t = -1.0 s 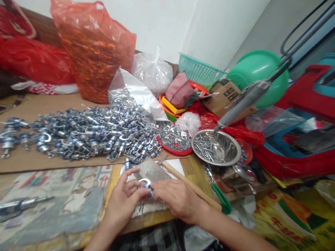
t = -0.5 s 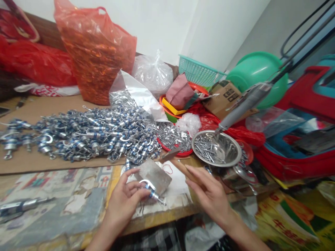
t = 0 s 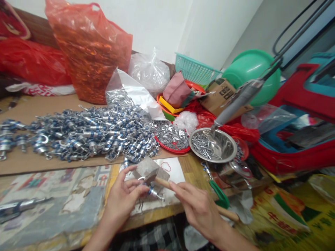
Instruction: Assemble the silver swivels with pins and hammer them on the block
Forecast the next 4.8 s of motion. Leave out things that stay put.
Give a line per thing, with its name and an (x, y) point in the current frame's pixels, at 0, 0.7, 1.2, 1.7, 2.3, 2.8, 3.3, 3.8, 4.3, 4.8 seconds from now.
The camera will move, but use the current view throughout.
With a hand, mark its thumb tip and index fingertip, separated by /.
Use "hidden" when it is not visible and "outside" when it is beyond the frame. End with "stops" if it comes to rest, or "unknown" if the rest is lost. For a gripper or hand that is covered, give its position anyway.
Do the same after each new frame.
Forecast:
wooden-handled hammer: (186, 195) (185, 182) stops
silver and blue swivel hook: (151, 189) (153, 184) (154, 184) (154, 186) (154, 187) (157, 188) (152, 188) (149, 186) (149, 186) (147, 184)
left hand: (149, 184)/(138, 167) (150, 184)/(154, 182) (151, 187)/(148, 176) (151, 188)/(156, 187) (153, 189)/(157, 189) (151, 186)/(154, 189) (155, 186)/(142, 168) (151, 186)/(138, 166) stops
right hand: (182, 193)/(170, 179) (170, 139)/(171, 136) (171, 150)/(168, 150) (155, 186)/(152, 185) (159, 189)/(152, 189) (165, 196)/(155, 196) (174, 149)/(170, 148) (173, 139)/(172, 139) (152, 183)/(148, 187) (152, 180)/(144, 176)

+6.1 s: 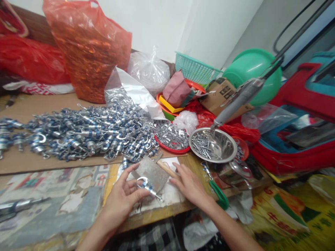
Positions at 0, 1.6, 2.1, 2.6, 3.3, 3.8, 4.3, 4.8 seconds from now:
wooden-handled hammer: (181, 180) (178, 174) (189, 183) stops
silver and blue swivel hook: (148, 188) (59, 183) (30, 195) stops
silver and blue swivel hook: hidden hidden (112, 160) (118, 181) (119, 189) (145, 189) (148, 190) (149, 188)
left hand: (150, 187)/(138, 165) (73, 178)/(73, 168) (119, 153)/(118, 148) (119, 185)/(122, 170) (117, 187)/(116, 191) (143, 190)/(146, 177) (145, 184)/(148, 190) (144, 188)/(148, 191)
right hand: (172, 175)/(171, 167) (176, 171)/(172, 166) (170, 143)/(169, 145) (174, 148)/(172, 148) (166, 170)/(169, 164) (152, 187)/(157, 178) (160, 206)/(145, 201) (158, 201)/(145, 198)

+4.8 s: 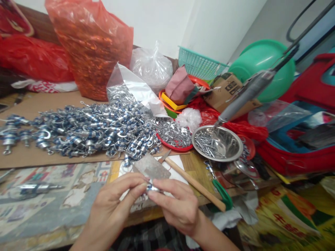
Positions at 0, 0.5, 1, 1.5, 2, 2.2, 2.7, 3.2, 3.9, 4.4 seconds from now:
wooden-handled hammer: (193, 182) (193, 182) (193, 182) (193, 182) (193, 182) (193, 182) (193, 182) (186, 178) (187, 197) (189, 183)
left hand: (144, 185)/(149, 188) (148, 185)/(137, 165) (150, 184)/(141, 164) (148, 186)/(139, 164) (148, 184)/(140, 163) (149, 185)/(140, 163) (149, 186)/(141, 164) (150, 185)/(141, 163) (150, 185)/(140, 161) (149, 189)/(151, 190)
right hand: (159, 198)/(145, 195) (171, 155)/(166, 153) (175, 139)/(175, 137) (160, 177)/(154, 180) (155, 185)/(145, 184) (157, 186)/(144, 184) (157, 186)/(145, 183) (181, 177)/(180, 171) (185, 199)/(173, 182) (183, 146)/(178, 141)

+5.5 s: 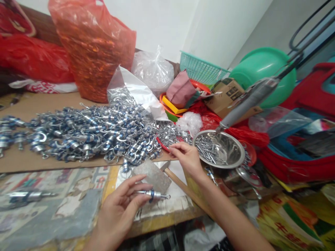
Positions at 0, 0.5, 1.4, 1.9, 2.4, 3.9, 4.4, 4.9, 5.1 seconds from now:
wooden-handled hammer: (188, 192) (188, 192) (188, 192) (188, 192) (188, 192) (195, 209) (189, 183) (196, 194) (196, 194)
silver and blue swivel hook: (152, 195) (152, 202) (151, 200) (145, 193) (147, 194) (147, 194) (150, 195) (150, 196) (155, 195)
left hand: (146, 192)/(145, 178) (148, 199)/(146, 176) (147, 197)/(149, 197) (149, 193)/(140, 172) (152, 192)/(142, 168) (151, 196)/(143, 168) (151, 194)/(150, 192) (146, 192)/(148, 190) (149, 193)/(151, 196)
right hand: (171, 148)/(167, 149) (155, 196)/(156, 192) (163, 210)/(148, 206) (179, 151)/(174, 149) (182, 143)/(177, 141) (185, 200)/(170, 182) (180, 178)/(176, 168) (180, 140)/(180, 138) (183, 141)/(179, 138)

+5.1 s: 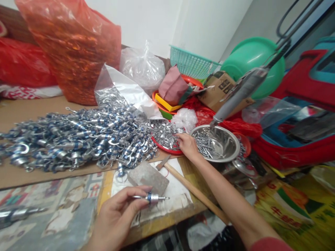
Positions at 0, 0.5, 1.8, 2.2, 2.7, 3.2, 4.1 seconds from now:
silver and blue swivel hook: (152, 199) (150, 197) (146, 199) (140, 211) (144, 205) (145, 196) (143, 198)
small flat metal clip: hidden hidden (149, 187) (149, 187) (145, 181) (149, 186) hidden
left hand: (146, 197)/(148, 201) (149, 196)/(142, 175) (142, 193)/(142, 194) (138, 201)/(140, 203) (148, 204)/(138, 181) (147, 198)/(134, 181) (147, 198)/(134, 181)
right hand: (179, 139)/(175, 136) (153, 187)/(160, 174) (160, 213)/(146, 208) (154, 214)/(143, 210) (148, 182)/(144, 178) (157, 185)/(146, 188) (165, 173)/(162, 169)

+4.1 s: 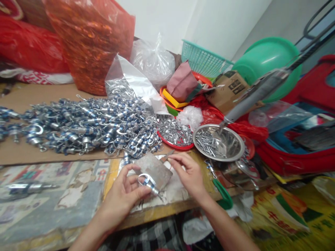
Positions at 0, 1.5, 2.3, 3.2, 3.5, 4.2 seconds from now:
wooden-handled hammer: (191, 181) (186, 171) (199, 184) stops
silver and blue swivel hook: (150, 184) hidden (16, 196) stops
silver and blue swivel hook: hidden hidden (152, 170) (156, 169) (156, 174) (157, 182)
left hand: (152, 185)/(140, 169) (73, 151)/(64, 132) (160, 186)/(157, 168) (151, 168)/(155, 167) (152, 173)/(154, 175) (155, 180)/(151, 164)
right hand: (170, 165)/(166, 160) (181, 164)/(177, 160) (176, 138)/(175, 138) (156, 170)/(153, 167) (166, 183)/(155, 181) (156, 190)/(155, 183)

